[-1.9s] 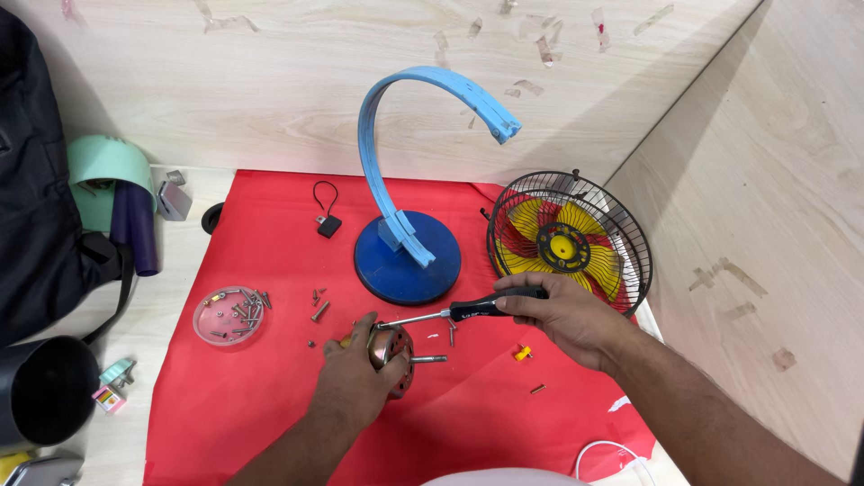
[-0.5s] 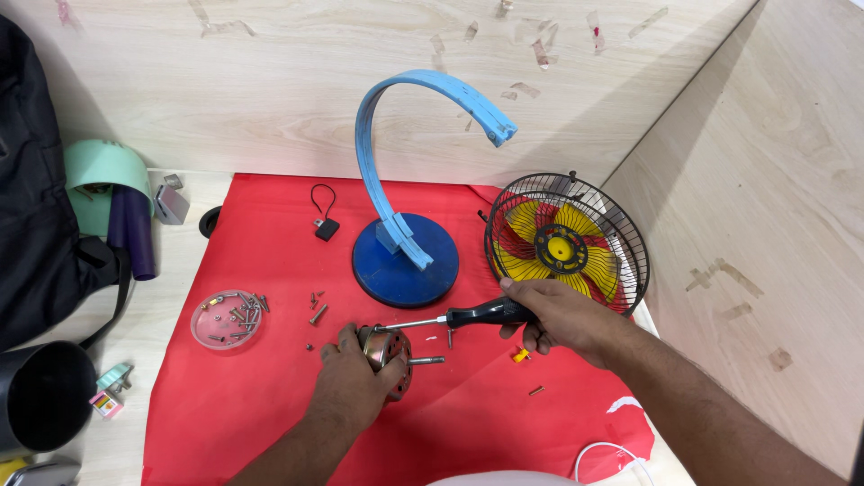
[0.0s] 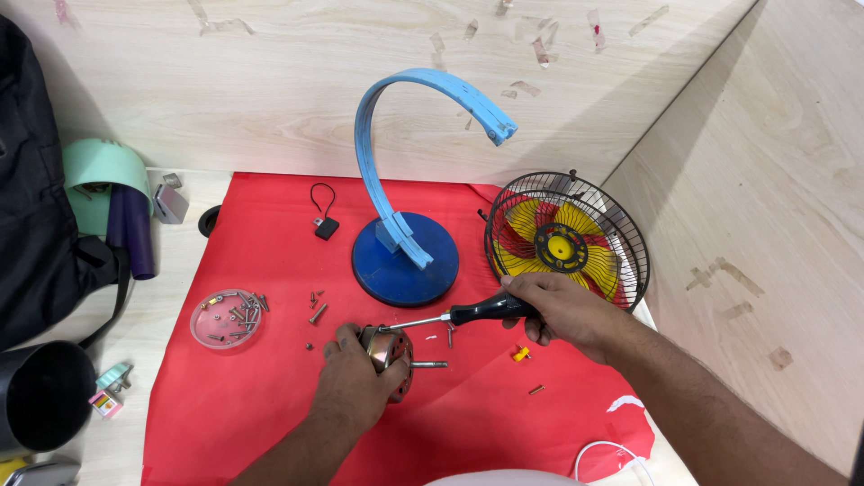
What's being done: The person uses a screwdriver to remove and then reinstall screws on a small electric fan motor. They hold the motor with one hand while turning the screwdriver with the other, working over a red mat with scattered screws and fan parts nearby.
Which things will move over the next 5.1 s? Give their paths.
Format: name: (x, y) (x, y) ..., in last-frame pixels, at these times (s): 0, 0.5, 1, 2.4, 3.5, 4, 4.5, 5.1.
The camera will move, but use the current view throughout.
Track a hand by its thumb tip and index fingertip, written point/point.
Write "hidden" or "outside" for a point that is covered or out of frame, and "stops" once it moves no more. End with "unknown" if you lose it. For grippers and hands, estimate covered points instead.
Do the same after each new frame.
right hand: (507, 277)/(509, 311) (505, 280)/(506, 308) (500, 292)/(495, 304) (500, 311)/(496, 307) (508, 302)/(495, 281) (499, 302)/(492, 311) (504, 295)/(488, 290) (508, 276)/(492, 296)

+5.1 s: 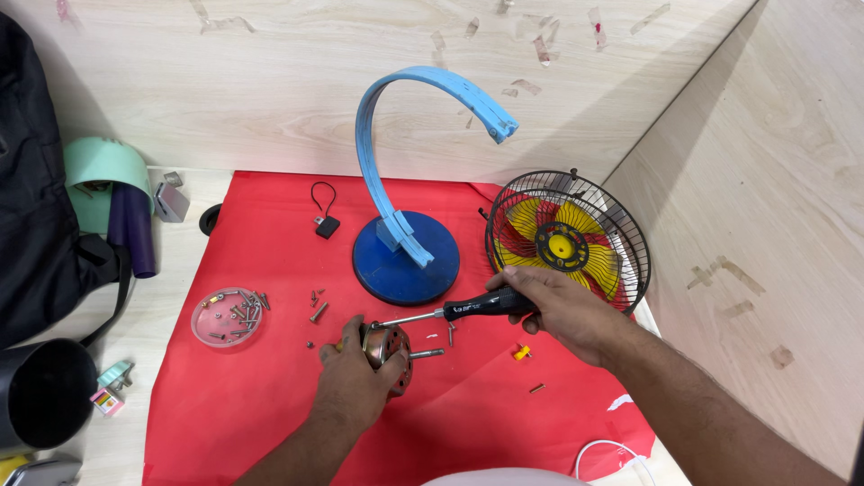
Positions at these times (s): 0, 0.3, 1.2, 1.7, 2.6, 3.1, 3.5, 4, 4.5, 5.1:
right hand: (508, 273)/(492, 293) (503, 304)/(490, 289) (500, 285)/(488, 280) (490, 308)/(484, 301) (493, 303)/(489, 300) (507, 278)/(490, 293) (497, 302)/(489, 281) (504, 271)/(487, 282) (501, 307)/(491, 286) (505, 290)/(494, 290)

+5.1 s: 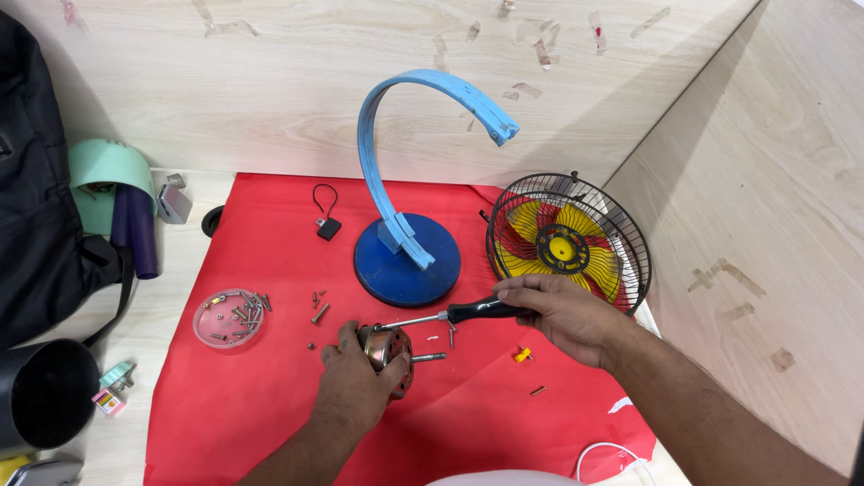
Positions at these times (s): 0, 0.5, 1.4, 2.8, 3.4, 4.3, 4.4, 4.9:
right hand: (506, 291)/(495, 290) (494, 292)/(488, 289) (504, 289)/(493, 286) (507, 283)/(498, 316) (500, 292)/(491, 301) (495, 309)/(492, 294) (493, 305)/(490, 295) (498, 289)/(492, 295)

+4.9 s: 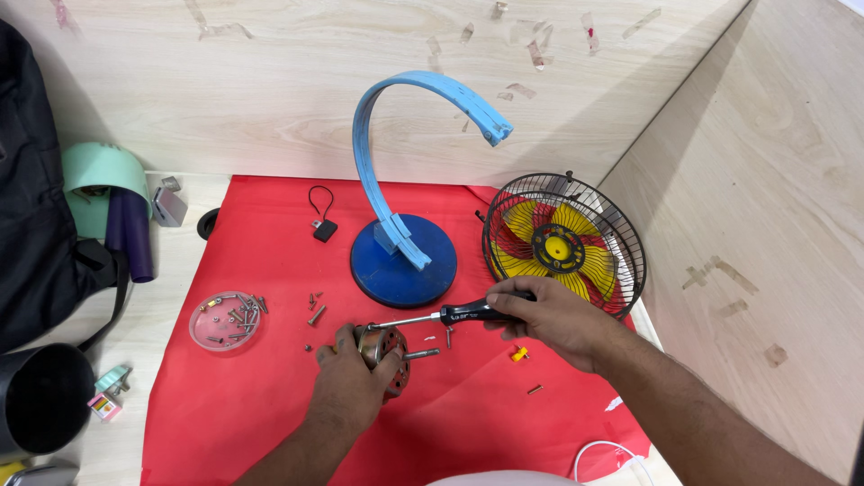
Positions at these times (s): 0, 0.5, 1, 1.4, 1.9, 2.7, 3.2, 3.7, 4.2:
round metal fan motor with shaft: (382, 358) (381, 358) (386, 361) (383, 360) (381, 360) (372, 338) stops
left hand: (402, 352)/(345, 328) (403, 356)/(348, 329) (403, 363)/(343, 327) (402, 361)/(352, 333) (401, 359)/(352, 333) (392, 341)/(349, 317) (392, 342)/(351, 316) (394, 349)/(339, 304) (391, 341)/(343, 306)
right hand: (496, 297)/(490, 302) (492, 304)/(485, 301) (500, 314)/(491, 297) (500, 316)/(492, 296) (500, 312)/(496, 321) (499, 299)/(492, 292) (493, 307)/(485, 295) (493, 294)/(482, 294) (490, 284)/(487, 311)

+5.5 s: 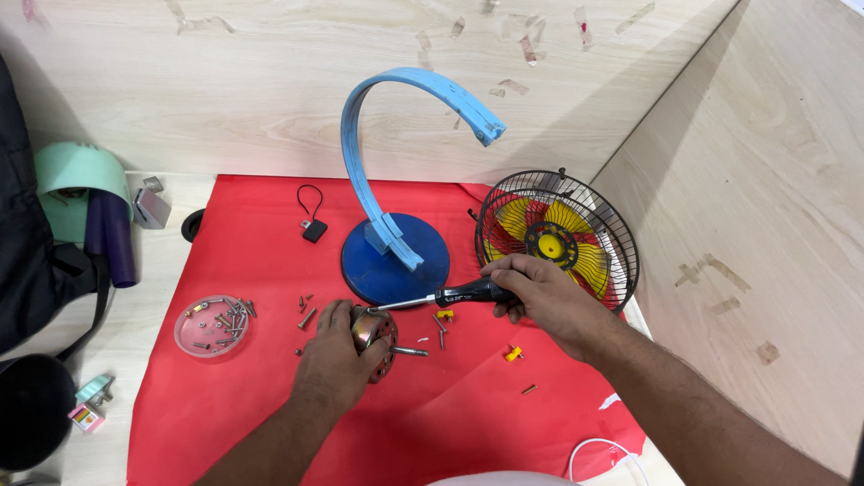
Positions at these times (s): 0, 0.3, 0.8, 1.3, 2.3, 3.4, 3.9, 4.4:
right hand: (499, 275)/(484, 278) (501, 268)/(488, 275) (494, 273)/(479, 277) (475, 277)/(464, 282) (473, 299)/(466, 293) (481, 285)/(471, 281) (484, 303)/(477, 291) (492, 272)/(477, 287)

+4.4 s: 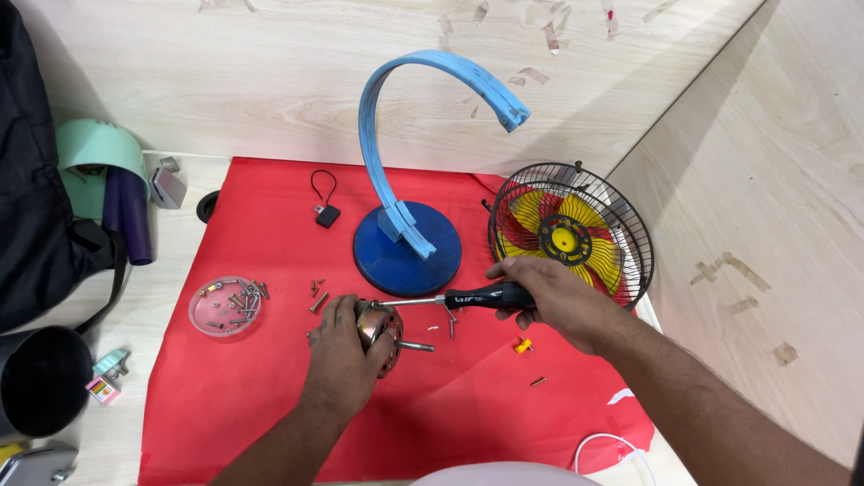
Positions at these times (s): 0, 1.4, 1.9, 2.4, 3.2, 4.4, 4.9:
right hand: (506, 264)/(490, 278) (497, 279)/(484, 281) (487, 318)/(479, 280) (491, 291)/(485, 287) (491, 312)/(480, 303) (498, 282)/(494, 314) (484, 315)/(477, 294)

